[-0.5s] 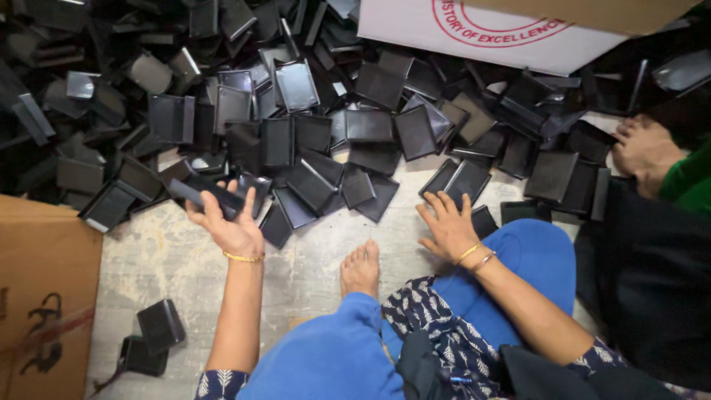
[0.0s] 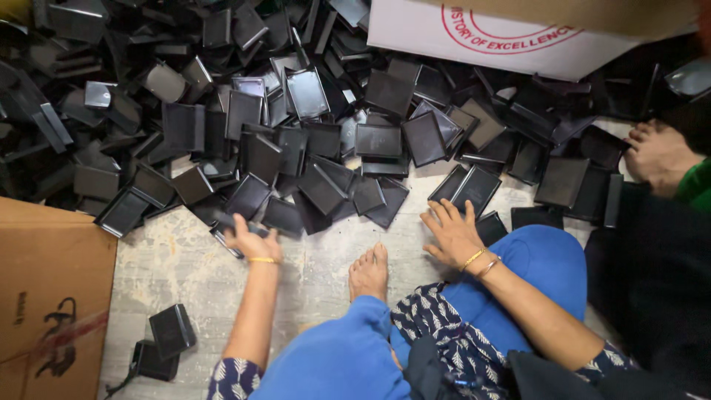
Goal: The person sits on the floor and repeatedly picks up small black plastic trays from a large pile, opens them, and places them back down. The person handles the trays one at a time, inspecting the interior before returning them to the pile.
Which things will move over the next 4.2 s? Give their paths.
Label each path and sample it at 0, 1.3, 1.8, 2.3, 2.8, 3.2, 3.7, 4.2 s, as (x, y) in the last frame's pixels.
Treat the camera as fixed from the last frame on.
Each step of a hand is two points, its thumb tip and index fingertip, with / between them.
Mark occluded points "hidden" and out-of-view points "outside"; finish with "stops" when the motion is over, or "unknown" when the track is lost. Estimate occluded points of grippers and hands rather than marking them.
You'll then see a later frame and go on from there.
small black plastic tray: (244, 227) (396, 273) (385, 274) (383, 275) (384, 276) (383, 276) (389, 274) (396, 271)
left hand: (237, 217)/(230, 222) (391, 286)/(390, 264) (379, 287)/(379, 263) (378, 287)/(378, 265) (377, 287)/(379, 267) (377, 288)/(377, 265) (383, 287)/(384, 264) (390, 283)/(391, 259)
right hand: (427, 248)/(424, 214) (419, 237)/(418, 209) (415, 240)/(413, 212) (414, 241)/(413, 213) (414, 241)/(413, 213) (415, 241)/(413, 212) (418, 238)/(417, 210) (424, 235)/(421, 208)

